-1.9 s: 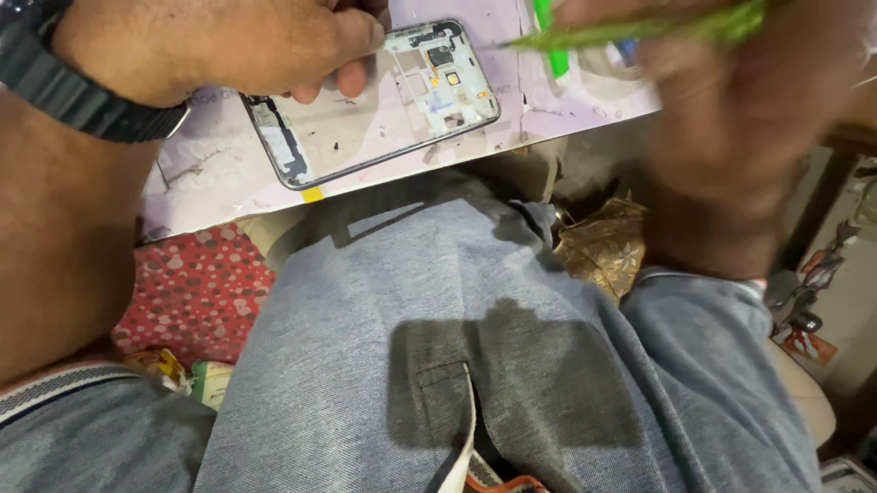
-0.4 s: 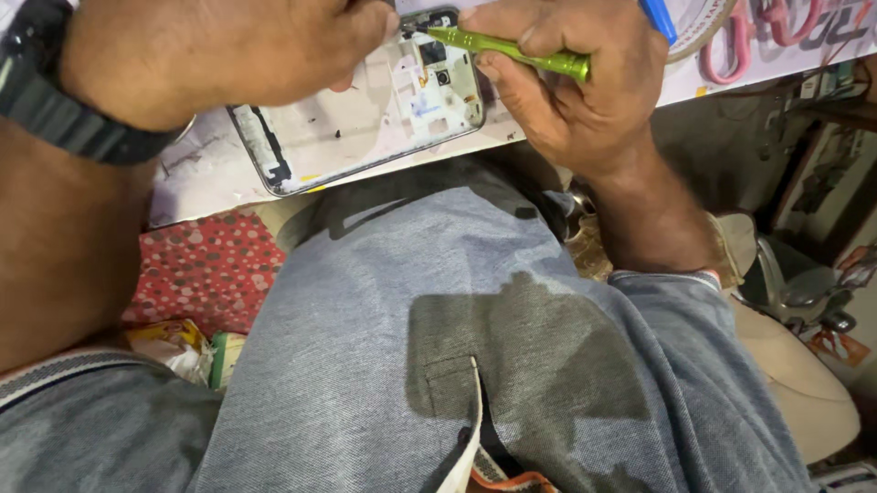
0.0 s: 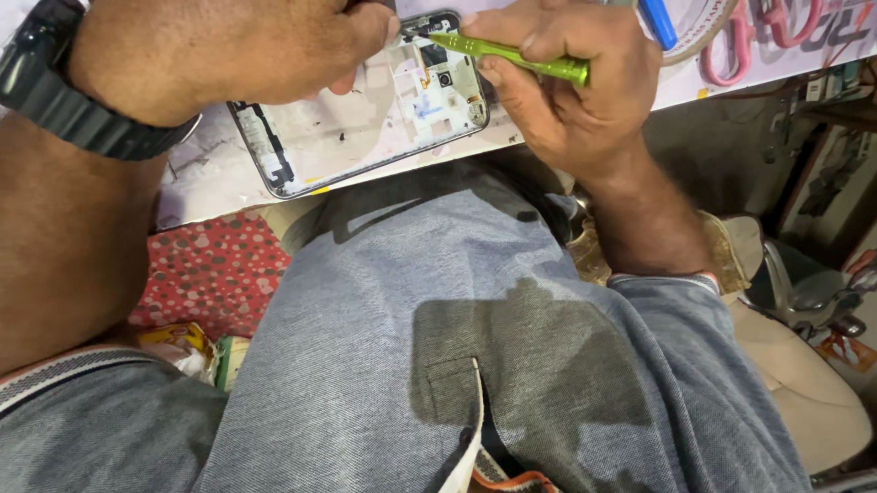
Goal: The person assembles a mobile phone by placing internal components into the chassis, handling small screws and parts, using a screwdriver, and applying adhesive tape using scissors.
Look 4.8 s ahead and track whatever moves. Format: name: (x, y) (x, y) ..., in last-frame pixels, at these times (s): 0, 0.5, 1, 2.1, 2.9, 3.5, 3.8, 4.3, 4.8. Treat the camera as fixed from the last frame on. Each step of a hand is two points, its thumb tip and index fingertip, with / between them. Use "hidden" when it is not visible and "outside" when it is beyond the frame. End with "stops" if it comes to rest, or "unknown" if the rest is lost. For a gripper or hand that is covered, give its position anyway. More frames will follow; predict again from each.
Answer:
left hand: (382, 17)/(346, 49) (370, 44)/(334, 56) (377, 41)/(341, 50) (380, 25)/(351, 57) stops

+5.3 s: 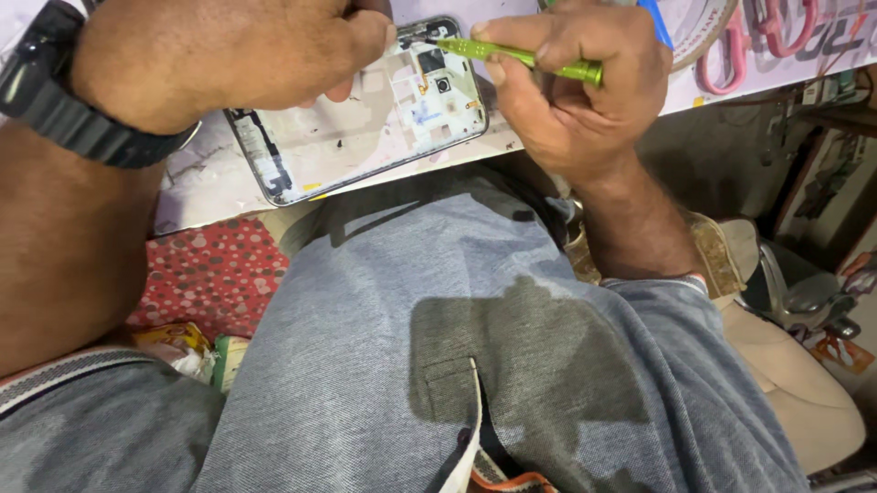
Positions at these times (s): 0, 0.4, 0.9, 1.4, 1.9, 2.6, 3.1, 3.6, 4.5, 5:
white and silver phone chassis frame: (354, 110) (355, 108) (356, 105) (360, 111) (360, 108) (349, 96) (367, 99) (388, 58) (392, 55) (428, 2)
lime green precision screwdriver: (510, 56) (509, 54) (516, 49) (519, 51) (522, 48) outside outside outside stops
left hand: (377, 20)/(346, 64) (379, 22)/(345, 62) (386, 13)/(349, 59) (383, 25)/(369, 45) (384, 20)/(362, 54) (397, 24)/(369, 45) (410, 10)/(374, 56) (396, 82)/(405, 58) (393, 87)/(408, 58) outside
right hand: (492, 48)/(547, 42) (497, 49)/(555, 44) (499, 46)/(559, 43) (501, 42)/(566, 42) (503, 43)/(567, 42) (528, 16)/(528, 4) (496, 67)/(490, 17) (517, 48)/(531, 25) (516, 34)/(529, 13) (570, 10)/outside

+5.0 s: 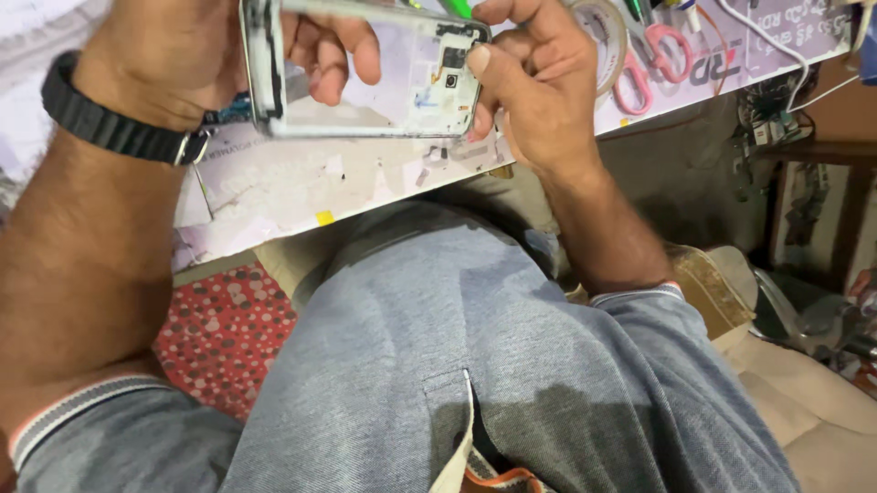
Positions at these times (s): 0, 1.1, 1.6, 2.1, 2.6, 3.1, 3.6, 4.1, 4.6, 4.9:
white and silver phone chassis frame: (367, 71) outside (362, 15) (343, 20) (345, 24) (349, 33) (350, 35) (344, 33) (353, 50) (364, 60)
pink-handled scissors: (639, 41) (669, 41) (718, 31) (504, 71) (474, 50) (477, 51) (480, 50) (674, 8) (670, 1) (670, 1)
left hand: outside/(353, 31) (318, 10)/outside (293, 4)/outside outside/(286, 6) (253, 19)/(296, 14) (266, 28)/outside (266, 33)/(297, 32) (257, 20)/(284, 10) (266, 35)/(293, 46) (288, 50)/(299, 60)
right hand: (478, 58)/(485, 24) (654, 55)/(671, 18) (691, 52)/(709, 35) (504, 128)/(527, 75) (487, 131)/(513, 83) (486, 126)/(511, 86) (485, 114)/(513, 82) (653, 28)/(666, 0) (663, 4)/outside (453, 43)/(448, 35)

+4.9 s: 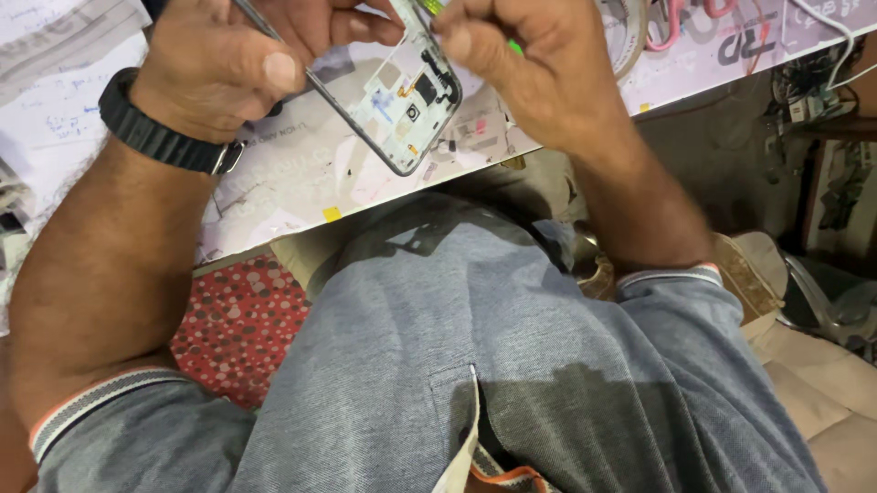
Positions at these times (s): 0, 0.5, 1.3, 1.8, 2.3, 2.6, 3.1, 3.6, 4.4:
white and silver phone chassis frame: (360, 73) (354, 77) (350, 86) (330, 80) (329, 60) (303, 37) (431, 19) (285, 104) outside
left hand: (282, 69)/(296, 75) (278, 82)/(298, 76) (264, 76)/(297, 62) (252, 74)/(293, 70) (272, 75)/(296, 27) (275, 76)/outside (264, 168)/(288, 55) (48, 219)/(10, 218) (110, 236)/(111, 238)
right hand: (454, 48)/(449, 39) (438, 33)/(441, 39) (445, 70)/(443, 66) (420, 65)/(424, 53) (432, 44)/(433, 39) (432, 63)/(428, 46) outside (409, 69)/(401, 43) (256, 100)/(265, 100)

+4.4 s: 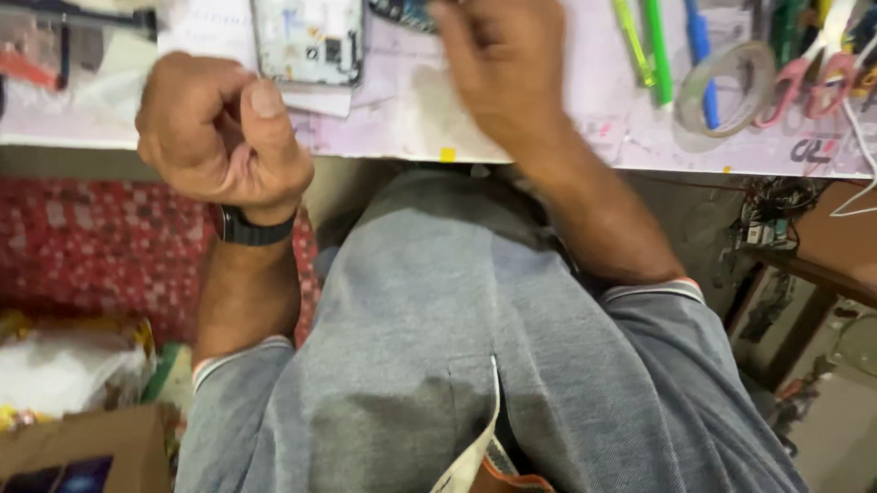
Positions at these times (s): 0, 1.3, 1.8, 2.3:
left hand: (266, 84)/(247, 85) (121, 76)/(148, 93) (217, 60)/(144, 25) (374, 58)/outside
right hand: (438, 15)/(451, 20) (384, 104)/(390, 98) (375, 104)/(370, 65) (456, 114)/(465, 50)

